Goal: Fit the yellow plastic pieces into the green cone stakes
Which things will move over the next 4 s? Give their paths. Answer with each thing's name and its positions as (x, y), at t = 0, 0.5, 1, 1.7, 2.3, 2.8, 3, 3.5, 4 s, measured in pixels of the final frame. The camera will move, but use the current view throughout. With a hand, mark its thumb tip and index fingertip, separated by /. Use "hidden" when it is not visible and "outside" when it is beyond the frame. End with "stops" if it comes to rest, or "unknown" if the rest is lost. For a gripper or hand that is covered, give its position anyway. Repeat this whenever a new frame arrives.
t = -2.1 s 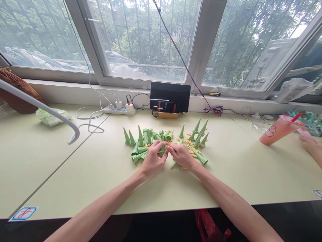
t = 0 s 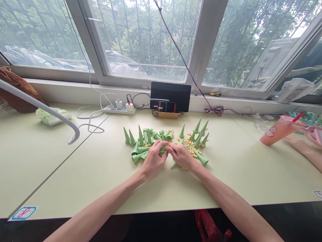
small yellow plastic piece: (169, 145) hidden hidden (169, 151) stops
right hand: (167, 147)/(174, 155) (167, 147)/(175, 156) (166, 148)/(176, 156) (164, 152)/(177, 158) (166, 151)/(177, 161) (167, 151)/(176, 159) stops

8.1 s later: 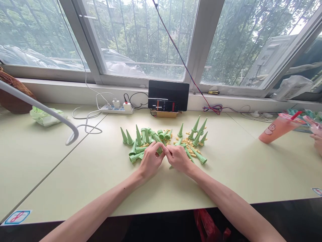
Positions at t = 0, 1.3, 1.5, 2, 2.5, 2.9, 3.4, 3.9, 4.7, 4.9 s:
green cone stake: (158, 146) (158, 146) (158, 147) (159, 149) (164, 153) (164, 151) (166, 150) (167, 148) (170, 145) (171, 146)
left hand: (165, 150)/(165, 151) (165, 150)/(165, 150) (165, 150)/(165, 151) (165, 150)/(165, 151) (171, 156)/(170, 145) (170, 157)/(167, 137) (169, 156)/(167, 136) (167, 153)/(167, 140) (168, 151)/(169, 153) (169, 153)/(170, 157)
right hand: (163, 147)/(170, 157) (163, 149)/(172, 155) (163, 149)/(172, 156) (162, 149)/(173, 155) (171, 141)/(173, 149) (165, 148)/(166, 148) (167, 147)/(168, 147) (169, 146)/(169, 147) (171, 143)/(170, 144) (172, 141)/(172, 136)

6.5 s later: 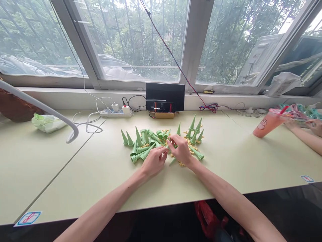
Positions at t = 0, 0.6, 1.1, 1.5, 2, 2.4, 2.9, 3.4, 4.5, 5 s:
green cone stake: (169, 143) (165, 140) (170, 128) stops
left hand: (165, 153)/(170, 154) (166, 155)/(170, 156) (167, 155)/(173, 156) (168, 155)/(173, 158) (168, 155)/(173, 156) (168, 155)/(173, 156) (164, 143)/(164, 142) (167, 147)/(162, 145) (166, 148)/(162, 145) (167, 147)/(164, 148)
right hand: (169, 141)/(167, 141) (167, 138)/(163, 139) (170, 121)/(170, 125) (171, 123)/(172, 127) (169, 136)/(167, 135) (172, 137)/(168, 137) (171, 141)/(166, 138) (165, 151)/(161, 146) (174, 139)/(174, 137) (169, 145)/(168, 142)

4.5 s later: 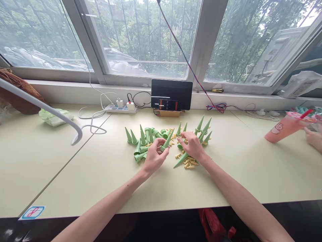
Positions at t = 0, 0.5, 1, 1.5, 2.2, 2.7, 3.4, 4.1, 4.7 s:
left hand: (170, 148)/(167, 144) (172, 147)/(168, 148) (172, 147)/(171, 148) (170, 144)/(169, 149) (170, 143)/(168, 147) (167, 142)/(166, 146) (167, 142)/(167, 145) (168, 143)/(169, 144) (169, 143)/(167, 148)
right hand: (179, 139)/(179, 137) (173, 144)/(172, 142) (172, 145)/(173, 147) (172, 145)/(175, 147) (174, 139)/(174, 141) (174, 143)/(174, 143) (173, 146)/(171, 145) stops

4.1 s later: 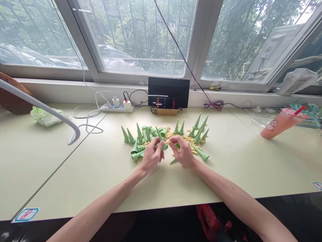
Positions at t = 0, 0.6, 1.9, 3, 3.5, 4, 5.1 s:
right hand: (171, 143)/(170, 143) (170, 144)/(169, 143) (172, 141)/(175, 146) (170, 142)/(173, 150) (171, 141)/(175, 150) (171, 142)/(175, 150) (171, 144)/(169, 146)

